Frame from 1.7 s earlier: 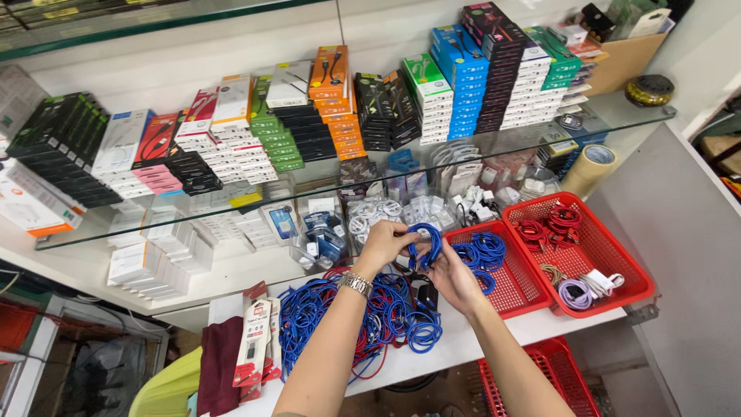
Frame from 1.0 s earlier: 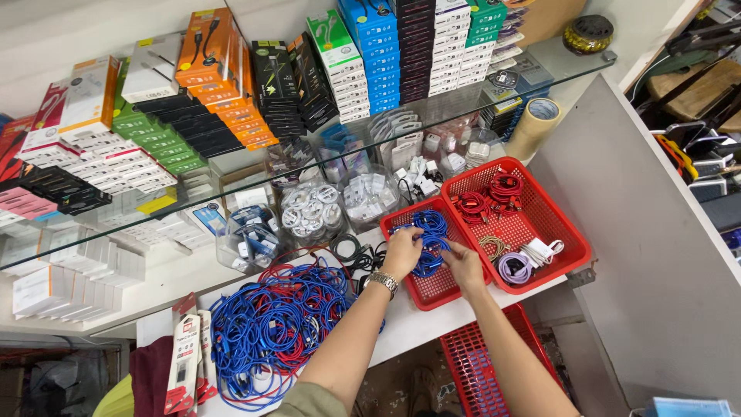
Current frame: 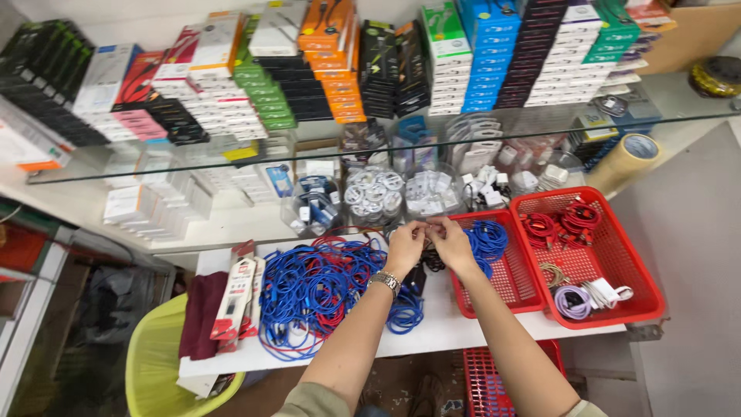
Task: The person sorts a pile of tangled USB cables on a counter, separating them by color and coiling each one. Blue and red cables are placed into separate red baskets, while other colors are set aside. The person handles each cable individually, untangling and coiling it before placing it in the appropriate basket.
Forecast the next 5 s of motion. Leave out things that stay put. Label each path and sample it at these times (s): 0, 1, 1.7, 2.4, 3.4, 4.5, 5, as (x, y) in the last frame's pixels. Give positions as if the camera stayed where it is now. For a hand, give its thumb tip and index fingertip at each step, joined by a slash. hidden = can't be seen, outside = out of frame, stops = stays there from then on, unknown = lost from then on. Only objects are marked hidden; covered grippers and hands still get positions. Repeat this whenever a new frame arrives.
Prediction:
blue USB cable: hidden (326, 262) (311, 236) (390, 182) (307, 237) (318, 227) (265, 243)
left hand: (423, 228)/(426, 226) (319, 268)/(318, 258) (316, 210)/(326, 206) (305, 213)/(311, 214) (316, 206)/(322, 233) (296, 223)/(306, 240) (236, 186)/(266, 193)
right hand: (428, 230)/(431, 220) (337, 252)/(342, 246) (310, 235)/(310, 232) (448, 125)/(440, 127) (323, 248)/(317, 233) (357, 212)/(358, 218) (391, 253)/(381, 234)

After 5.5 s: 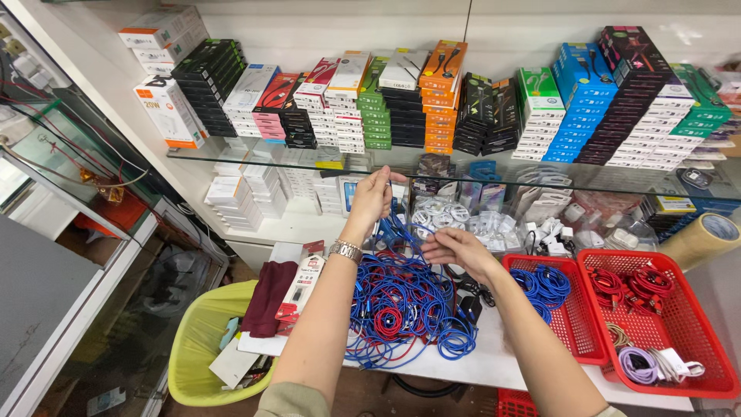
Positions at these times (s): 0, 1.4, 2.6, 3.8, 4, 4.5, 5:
blue USB cable: (399, 226) (408, 215) (386, 175) (417, 223) (408, 210) (388, 223) (381, 220)
left hand: (387, 169)/(404, 183) (402, 196)/(417, 203) (396, 178)/(409, 191) (406, 203)/(406, 219) (387, 201)/(395, 212) (388, 204)/(395, 208) (380, 200)/(389, 198)
right hand: (439, 233)/(430, 240) (418, 221)/(414, 211) (404, 239)/(400, 230) (432, 231)/(420, 242) (437, 210)/(430, 216) (402, 246)/(396, 259) (430, 278)/(415, 285)

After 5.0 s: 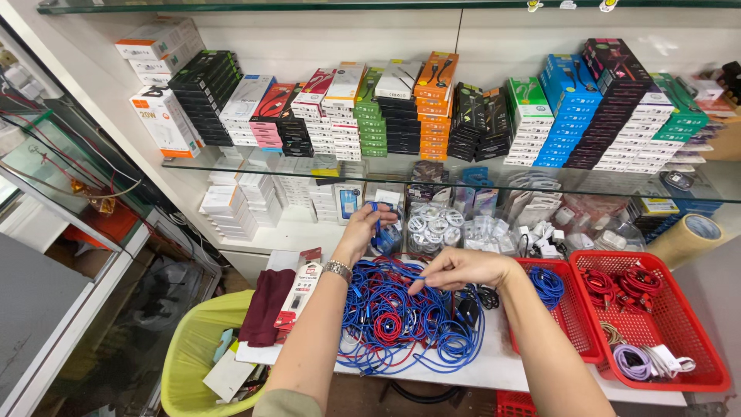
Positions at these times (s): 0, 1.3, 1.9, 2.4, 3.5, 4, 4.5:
blue USB cable: (380, 229) (403, 225) (427, 222) (386, 204) (401, 213) (430, 244) (424, 219)
left hand: (377, 210)/(386, 208) (402, 198)/(415, 199) (418, 217)/(426, 231) (402, 205)/(396, 202) (396, 192)/(411, 191) (436, 236)/(435, 259) (428, 201)/(436, 203)
right hand: (429, 285)/(415, 292) (405, 270)/(396, 282) (448, 218)/(441, 221) (431, 252)/(421, 258) (430, 269)/(432, 283) (459, 235)/(454, 238) (419, 262)/(411, 255)

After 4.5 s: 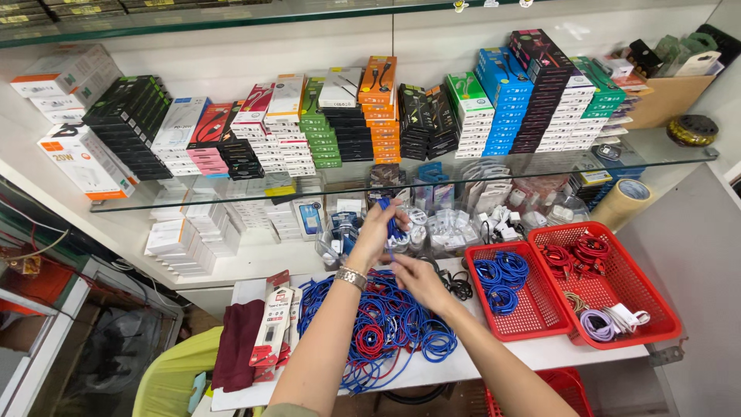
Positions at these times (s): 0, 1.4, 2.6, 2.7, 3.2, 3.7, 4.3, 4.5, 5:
blue USB cable: (391, 222) (435, 235) (445, 224) (453, 224) (473, 234) (489, 250) (498, 265) (490, 264) (492, 260)
left hand: (393, 205)/(401, 205) (423, 234)/(425, 238) (438, 225)/(436, 234) (447, 228)/(447, 236) (467, 239)/(467, 241) (485, 257)/(486, 262) (479, 253)/(479, 251) (479, 266)/(481, 260) (483, 258)/(483, 256)
right hand: (394, 267)/(385, 260) (458, 241)/(452, 237) (457, 261)/(463, 257) (459, 260)/(462, 259) (484, 254)/(478, 257) (494, 265)/(493, 263) (503, 269)/(508, 267) (491, 269)/(495, 266) (497, 258)/(502, 252)

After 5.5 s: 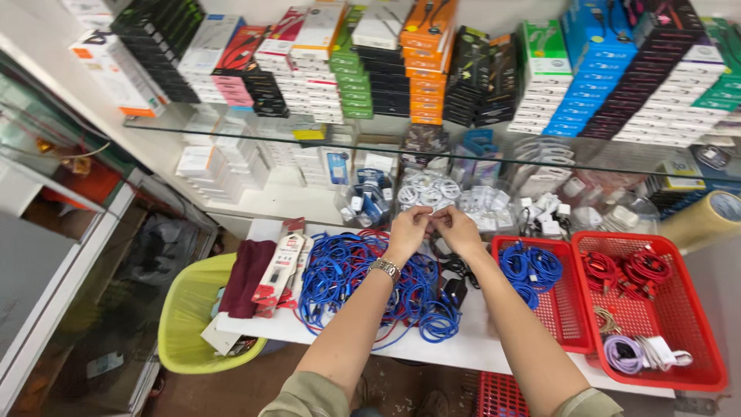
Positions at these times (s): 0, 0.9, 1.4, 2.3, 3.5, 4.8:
blue USB cable: hidden (340, 238) (357, 211) (376, 193) (335, 175) (492, 193)
left hand: (426, 216)/(431, 211) (336, 238)/(342, 226) (352, 200)/(353, 209) (374, 195)/(378, 207) (301, 147)/(317, 160) (382, 265)/(375, 260)
right hand: (434, 222)/(438, 217) (344, 242)/(347, 231) (361, 193)/(361, 191) (412, 172)/(407, 183) (383, 245)/(386, 254) (618, 112)/(579, 121)

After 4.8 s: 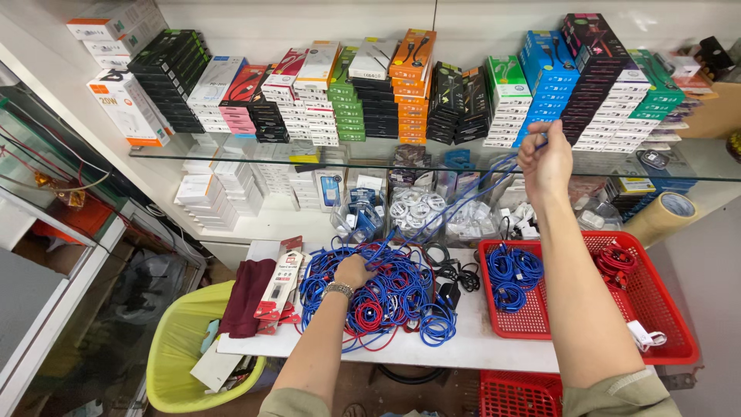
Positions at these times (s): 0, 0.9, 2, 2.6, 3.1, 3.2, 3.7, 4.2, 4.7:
blue USB cable: (469, 197) (433, 235) (365, 211) (383, 217) (399, 211) (383, 203) (410, 242) (375, 187) (404, 211)
left hand: (376, 275)/(368, 271) (380, 214)/(396, 225) (358, 179)/(376, 189) (387, 208)/(395, 211) (385, 192)/(399, 196) (382, 189)/(393, 193) (406, 244)/(400, 256) (360, 166)/(370, 169) (391, 191)/(394, 208)
right hand: (558, 122)/(531, 130) (505, 173)/(489, 193) (390, 235)/(381, 241) (396, 216)/(390, 227) (395, 228)/(393, 245) (388, 247)/(379, 253) (425, 216)/(423, 219) (388, 247)/(385, 255) (423, 202)/(418, 208)

